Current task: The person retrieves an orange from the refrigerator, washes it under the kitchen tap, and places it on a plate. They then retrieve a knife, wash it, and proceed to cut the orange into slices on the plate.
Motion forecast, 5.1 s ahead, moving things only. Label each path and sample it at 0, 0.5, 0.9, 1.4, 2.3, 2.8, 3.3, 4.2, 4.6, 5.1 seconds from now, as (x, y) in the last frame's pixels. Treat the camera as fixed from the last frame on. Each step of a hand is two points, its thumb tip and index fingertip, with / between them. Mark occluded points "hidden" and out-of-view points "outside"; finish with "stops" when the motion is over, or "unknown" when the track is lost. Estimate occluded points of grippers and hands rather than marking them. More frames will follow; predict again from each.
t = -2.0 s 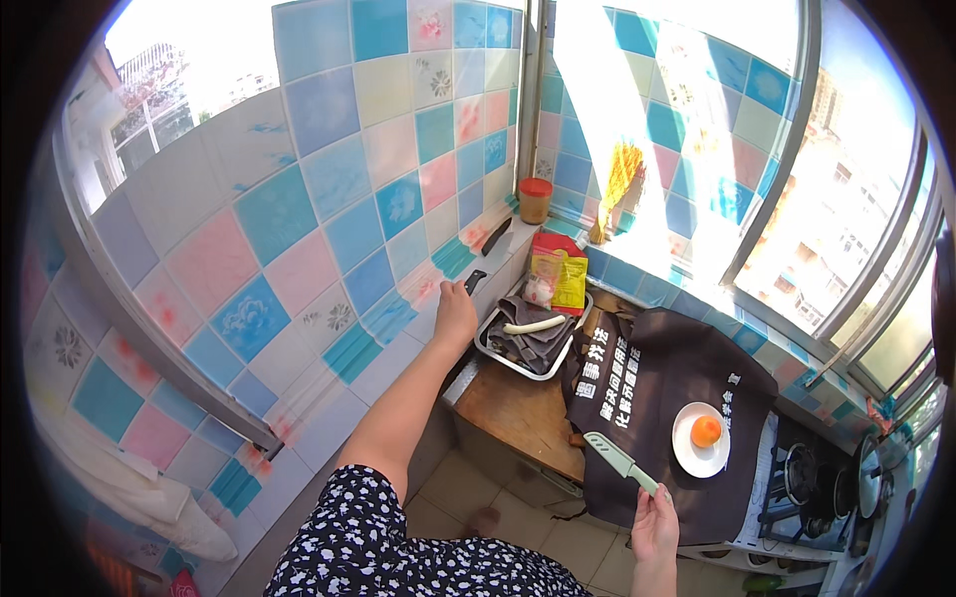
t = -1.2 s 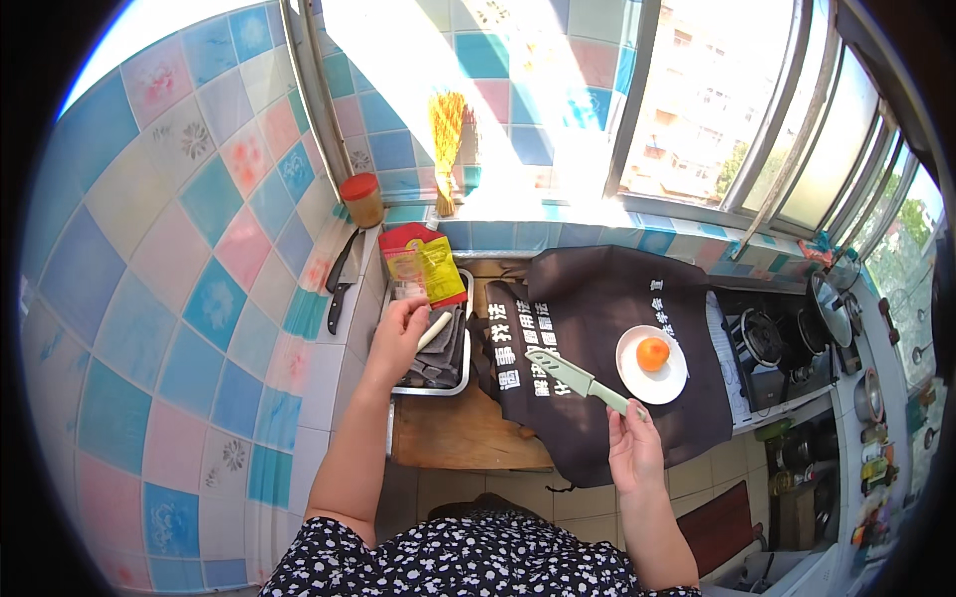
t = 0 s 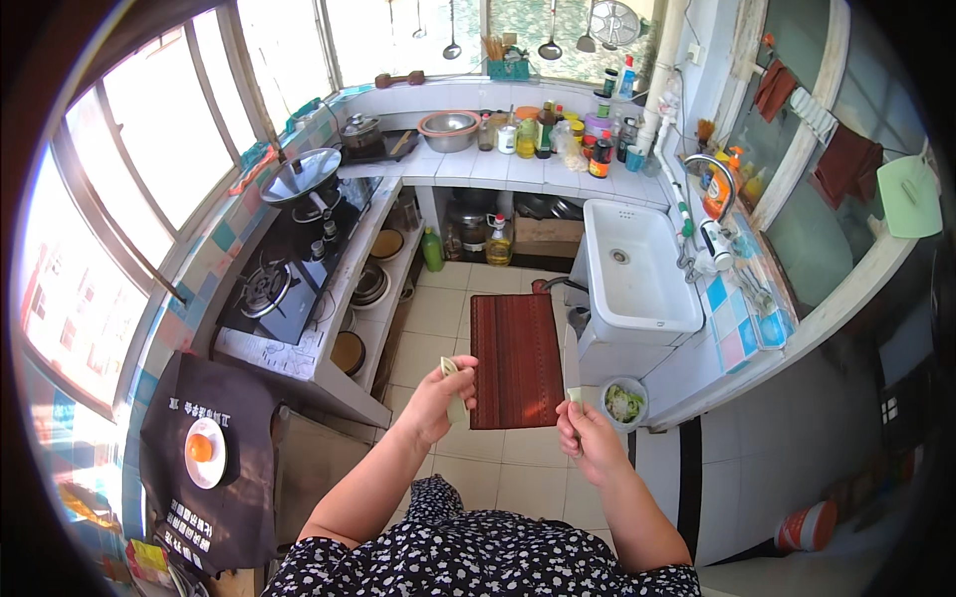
green-handled paring knife: (575, 391) (593, 251) (615, 230) (648, 195) (659, 190) (655, 203) (646, 209) (657, 212) (653, 206) (640, 214)
pale green knife sheath: (451, 385) (569, 258) (602, 228) (634, 192) (645, 185) (648, 199) (636, 199) (646, 213) (651, 219) (628, 225)
left hand: (470, 370)/(473, 364) (586, 257)/(588, 274) (614, 227)/(615, 243) (643, 193)/(645, 206) (651, 186)/(648, 197) (651, 197)/(651, 208) (638, 200)/(639, 209) (660, 214)/(663, 226) (657, 208)/(659, 217) (640, 219)/(636, 223)
right hand: (572, 405)/(558, 414) (601, 262)/(580, 269) (651, 253)/(655, 257) (724, 254)/(730, 243) (672, 199)/(665, 201) (678, 235)/(670, 232) (661, 233)/(658, 232) (649, 211)/(642, 214) (686, 235)/(690, 237) (726, 265)/(729, 267)

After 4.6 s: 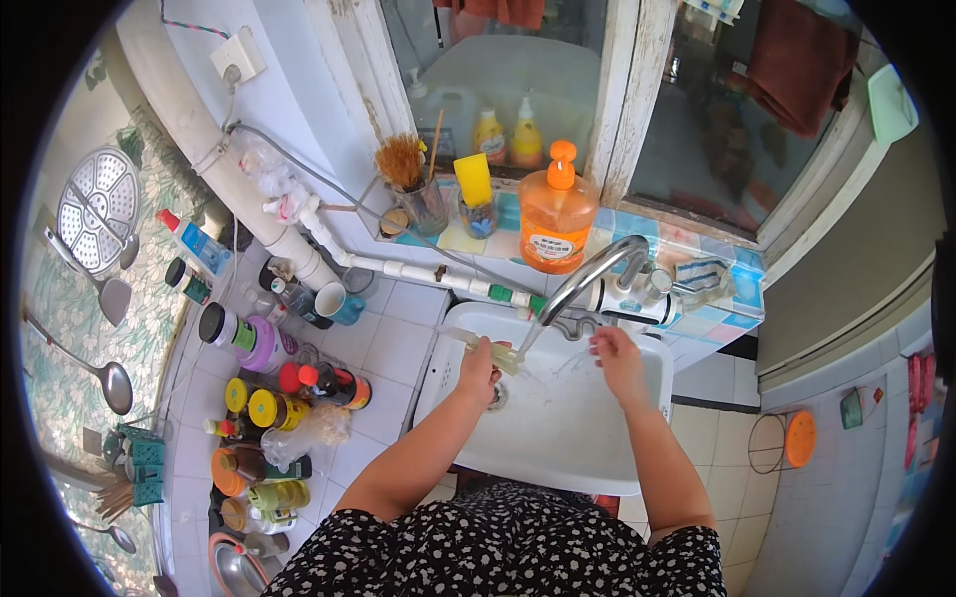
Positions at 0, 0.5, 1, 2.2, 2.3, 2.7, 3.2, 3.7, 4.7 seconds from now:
green-handled paring knife: (478, 345) (475, 368) (499, 406) (643, 368) (642, 367) (662, 304) (651, 278) (786, 534) hidden
pale green knife sheath: (505, 363) (493, 399) hidden (631, 425) (630, 425) (640, 435) (750, 536) outside outside
left hand: (485, 339)/(501, 344) (488, 375)/(488, 380) (495, 404)/(490, 401) (654, 385)/(645, 391) (653, 384)/(643, 390) (666, 328)/(653, 306) (662, 305)/(647, 269) (782, 535)/(782, 532) unknown
right hand: (599, 345)/(596, 333) (668, 305)/(671, 301) (613, 426)/(617, 412) (637, 417)/(628, 415) (636, 417)/(626, 414) (641, 448)/(639, 441) (743, 552)/(741, 541) outside outside

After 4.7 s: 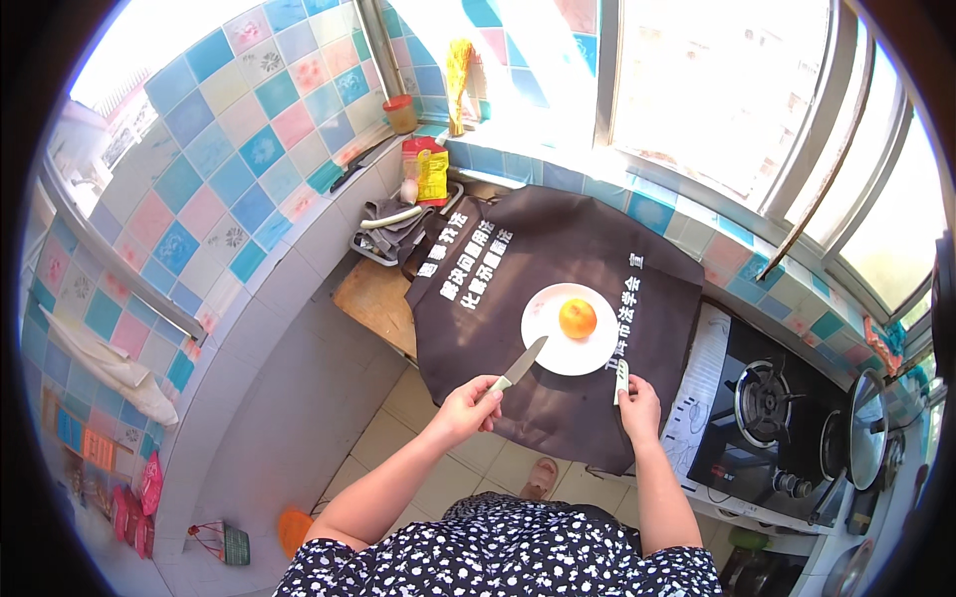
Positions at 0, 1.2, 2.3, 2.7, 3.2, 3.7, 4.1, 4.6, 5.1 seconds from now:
green-handled paring knife: (511, 375) (621, 353) (578, 356) (579, 353) (585, 337) (584, 338) (576, 341) (576, 345) (571, 338)
orange fruit: (577, 318) (581, 325) (566, 335) (561, 324) (551, 313) (561, 323) (552, 316) (552, 311) (555, 320)
left hand: (500, 391)/(507, 385) (567, 340)/(590, 306) (554, 353)/(569, 314) (560, 343)/(561, 306) (555, 326)/(554, 299) (551, 327)/(565, 315) (551, 329)/(553, 306) (552, 324)/(551, 300) (556, 333)/(552, 308)
right hand: (621, 392)/(628, 379) (609, 376)/(598, 373) (580, 373)/(582, 378) (580, 369)/(584, 375) (584, 355)/(588, 366) (583, 356)/(585, 367) (576, 363)/(584, 361) (574, 369)/(583, 366) (571, 361)/(577, 362)

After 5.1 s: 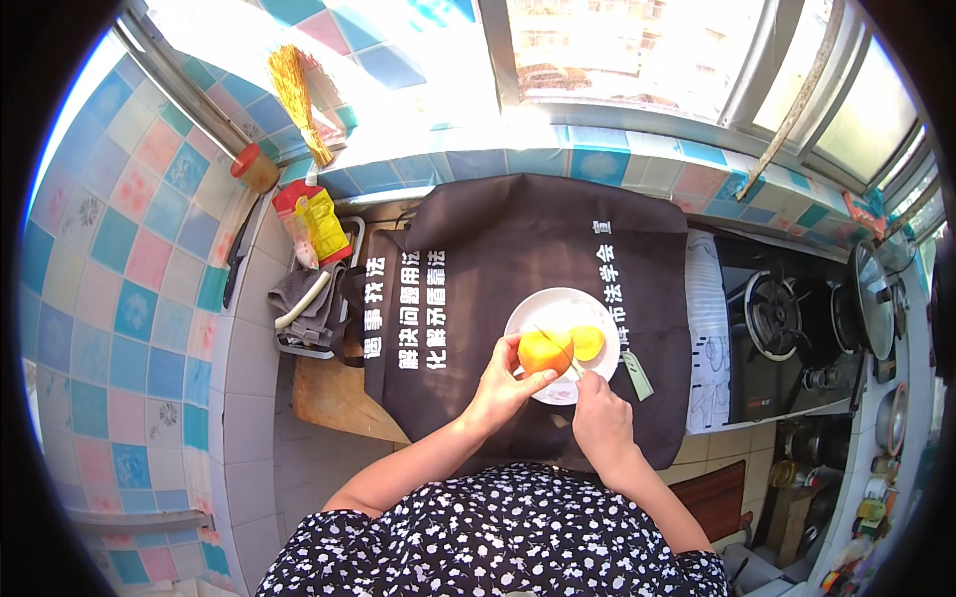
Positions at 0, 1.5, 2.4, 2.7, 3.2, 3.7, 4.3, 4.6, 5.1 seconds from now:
green-handled paring knife: (569, 363) (567, 358) (573, 343) (578, 340) (575, 350) (573, 371) (575, 364) (582, 334) (566, 367)
orange fruit: (544, 352) (541, 343) (538, 344) (534, 345) (545, 352) (540, 343) (560, 362) (533, 345) (532, 332)
left hand: (554, 373)/(532, 335) (555, 365)/(531, 324) (539, 353)/(547, 330) (533, 358)/(541, 328) (543, 370)/(555, 339) (549, 362)/(534, 331) (564, 386)/(557, 337) (533, 356)/(539, 325) (535, 343)/(527, 320)
right hand: (580, 389)/(587, 387) (579, 393)/(584, 377) (580, 374)/(586, 373) (587, 372)/(590, 371) (587, 377)/(586, 371) (585, 396)/(588, 381) (583, 383)/(589, 385) (592, 365)/(594, 365) (577, 393)/(581, 380)

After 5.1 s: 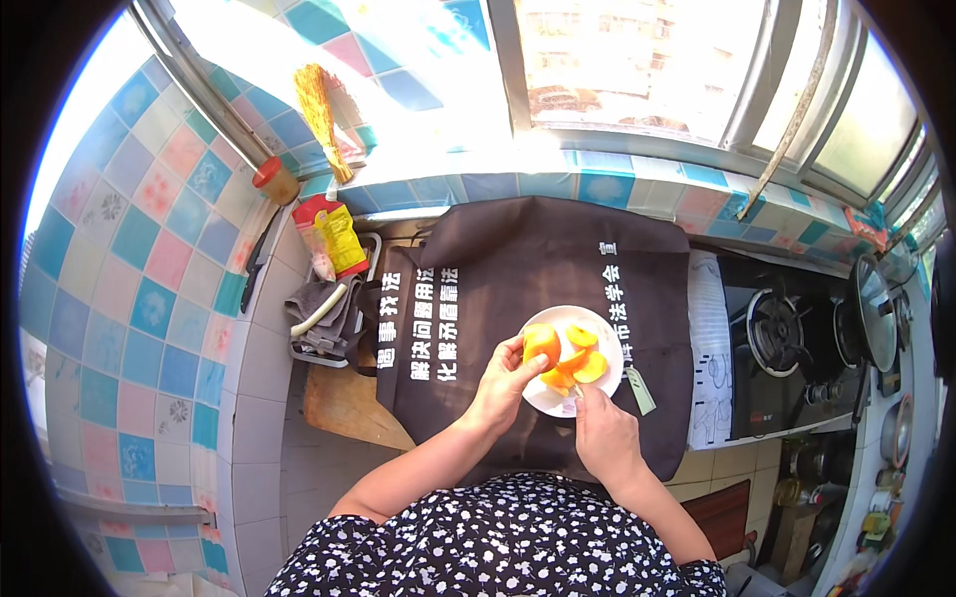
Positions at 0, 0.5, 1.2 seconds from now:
green-handled paring knife: (571, 379) (565, 375) (575, 350)
right hand: (581, 404)/(585, 392) (573, 405)/(580, 390) (584, 381)/(590, 376)

